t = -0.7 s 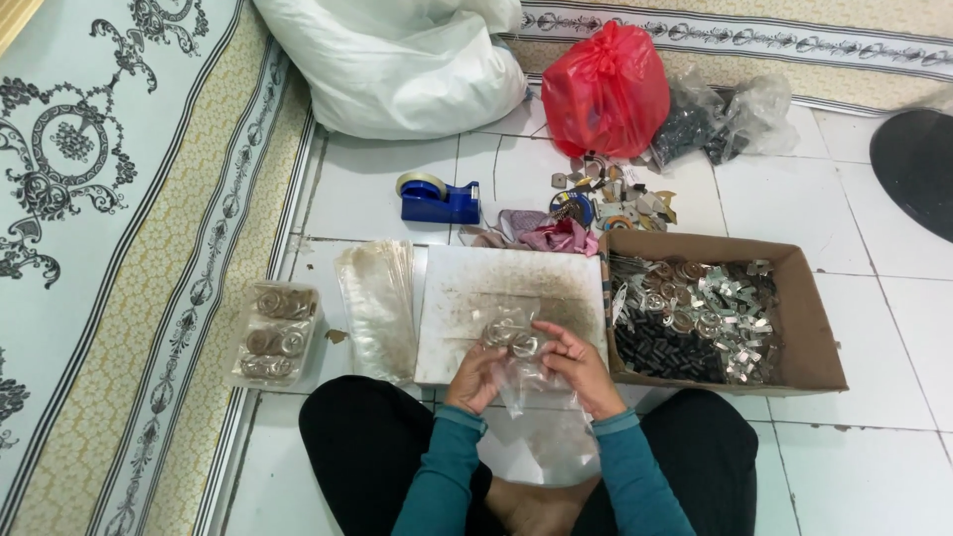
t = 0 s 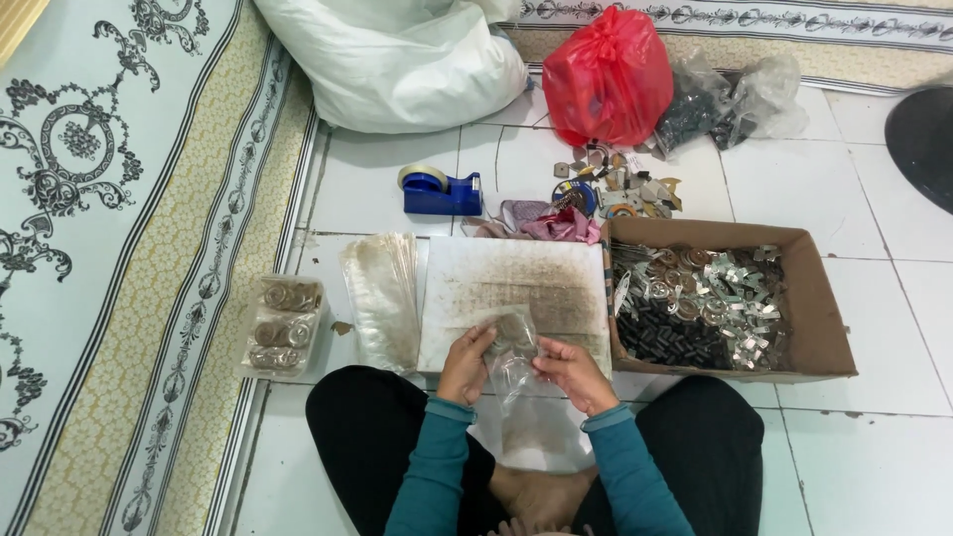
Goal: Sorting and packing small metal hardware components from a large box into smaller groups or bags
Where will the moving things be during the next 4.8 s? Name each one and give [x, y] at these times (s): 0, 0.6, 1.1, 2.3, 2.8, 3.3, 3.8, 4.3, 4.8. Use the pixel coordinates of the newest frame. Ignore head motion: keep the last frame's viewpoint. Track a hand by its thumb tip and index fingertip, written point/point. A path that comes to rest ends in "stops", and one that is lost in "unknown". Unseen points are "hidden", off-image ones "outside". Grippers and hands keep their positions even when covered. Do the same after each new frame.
clear plastic bag of metal rings: [514, 348] [520, 350] [518, 348] [523, 363] [531, 363] [529, 365] [521, 343] [512, 332] [514, 329]
left hand: [499, 325]/[501, 320] [489, 322]/[503, 315] [494, 329]/[505, 330] [497, 335]/[509, 332] [508, 343]/[509, 348] [504, 335]/[503, 340] [501, 344]/[477, 311] [496, 335]/[485, 299] [499, 335]/[499, 306]
right hand: [532, 362]/[531, 339] [540, 346]/[543, 317] [542, 362]/[539, 324] [543, 361]/[547, 365] [550, 340]/[554, 348] [535, 345]/[537, 351] [541, 346]/[545, 337] [528, 353]/[535, 324] [540, 332]/[537, 324]

